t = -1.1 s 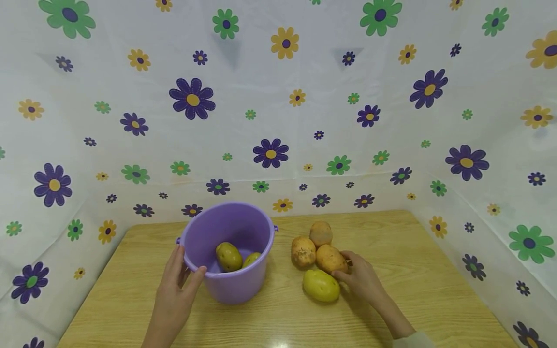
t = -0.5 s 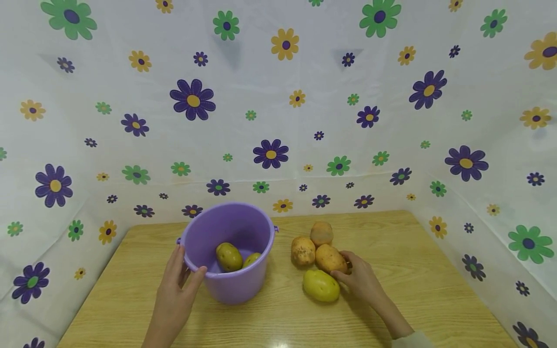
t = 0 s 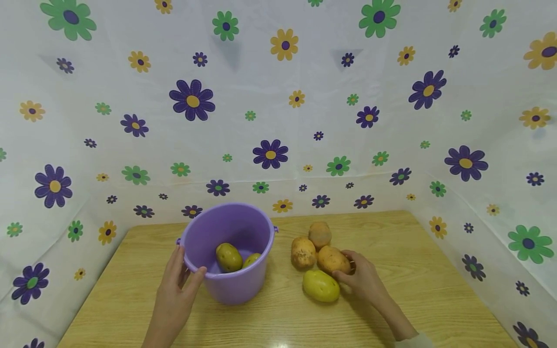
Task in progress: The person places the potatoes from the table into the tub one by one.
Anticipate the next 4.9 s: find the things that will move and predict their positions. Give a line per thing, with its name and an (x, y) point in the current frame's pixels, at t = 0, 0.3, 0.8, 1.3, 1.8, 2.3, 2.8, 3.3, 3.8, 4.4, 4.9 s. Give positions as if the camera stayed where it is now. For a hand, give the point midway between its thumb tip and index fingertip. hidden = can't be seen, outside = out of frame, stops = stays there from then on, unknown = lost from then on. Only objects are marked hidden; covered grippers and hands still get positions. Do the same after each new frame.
smooth orange-brown potato: (332, 260) (335, 258) (339, 251) (344, 238) (349, 224) (351, 215) (350, 216) (340, 216) (322, 214) (296, 213) (275, 214)
right hand: (337, 260) (339, 257) (341, 250) (346, 237) (352, 224) (357, 216) (354, 218) (345, 217) (326, 216) (302, 214) (281, 214)

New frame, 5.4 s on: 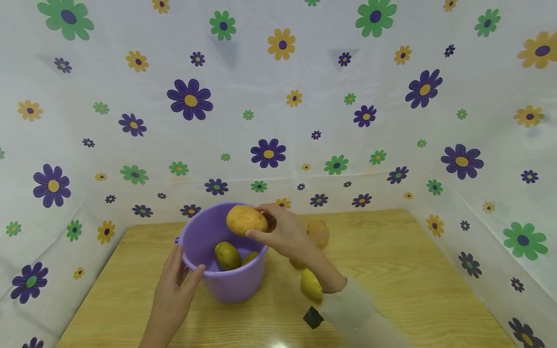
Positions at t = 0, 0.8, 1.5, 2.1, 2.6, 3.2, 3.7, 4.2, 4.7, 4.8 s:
smooth orange-brown potato: (246, 221) (216, 233) (216, 269) stops
right hand: (253, 221) (223, 232) (222, 232) (227, 229) (239, 225) (265, 218) (292, 217) (323, 217) (346, 216) (349, 217)

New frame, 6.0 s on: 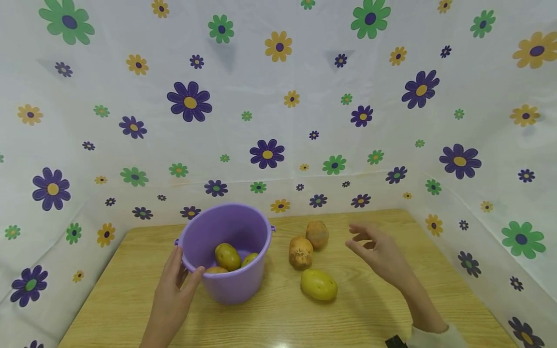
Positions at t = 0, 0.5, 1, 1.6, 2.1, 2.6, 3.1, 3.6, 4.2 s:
yellow-green potato: (319, 285) (319, 285) (319, 285) (319, 285) (317, 278) stops
right hand: (347, 232) (338, 246) (332, 258) (326, 271) (323, 279) stops

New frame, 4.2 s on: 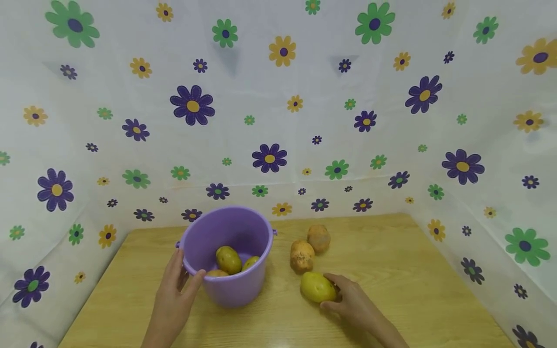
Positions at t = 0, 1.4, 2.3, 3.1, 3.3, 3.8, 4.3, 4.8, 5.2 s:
yellow-green potato: (318, 288) (330, 263) (340, 229) (332, 218) (327, 218) (307, 217) (283, 218) (258, 221) (248, 226)
right hand: (323, 286) (331, 263) (341, 231) (335, 220) (330, 220) (309, 219) (286, 219) (260, 224) (252, 227)

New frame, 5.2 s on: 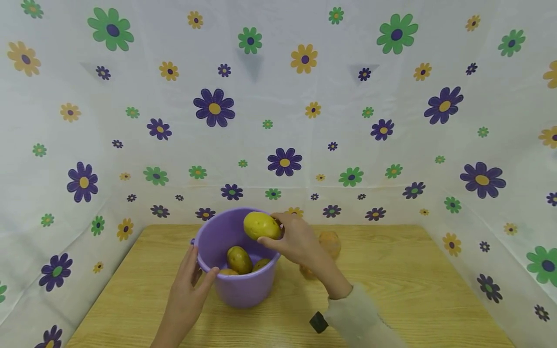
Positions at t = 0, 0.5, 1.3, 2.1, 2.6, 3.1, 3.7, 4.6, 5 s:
yellow-green potato: (262, 227) (258, 250) stops
brown potato with dark speckles: (307, 272) (307, 272) (307, 272) (307, 272) (307, 272) (307, 272) (312, 261) stops
right hand: (266, 228) (268, 227) (289, 224) (317, 226) (322, 235) (320, 251) (318, 260) stops

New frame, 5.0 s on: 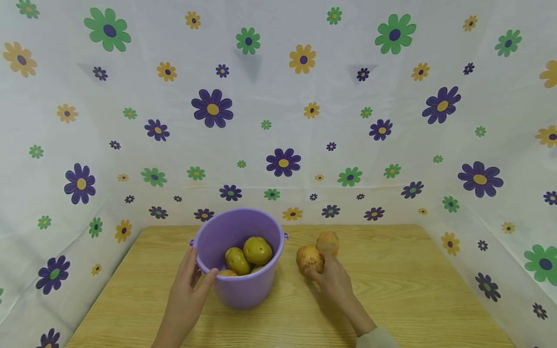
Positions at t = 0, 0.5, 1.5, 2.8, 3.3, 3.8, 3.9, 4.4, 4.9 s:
brown potato with dark speckles: (310, 260) (310, 260) (312, 254) (319, 215) (321, 200) (319, 197) (318, 197) (300, 201) (272, 212)
right hand: (314, 259) (314, 258) (316, 253) (323, 215) (325, 200) (323, 197) (322, 197) (304, 201) (278, 211)

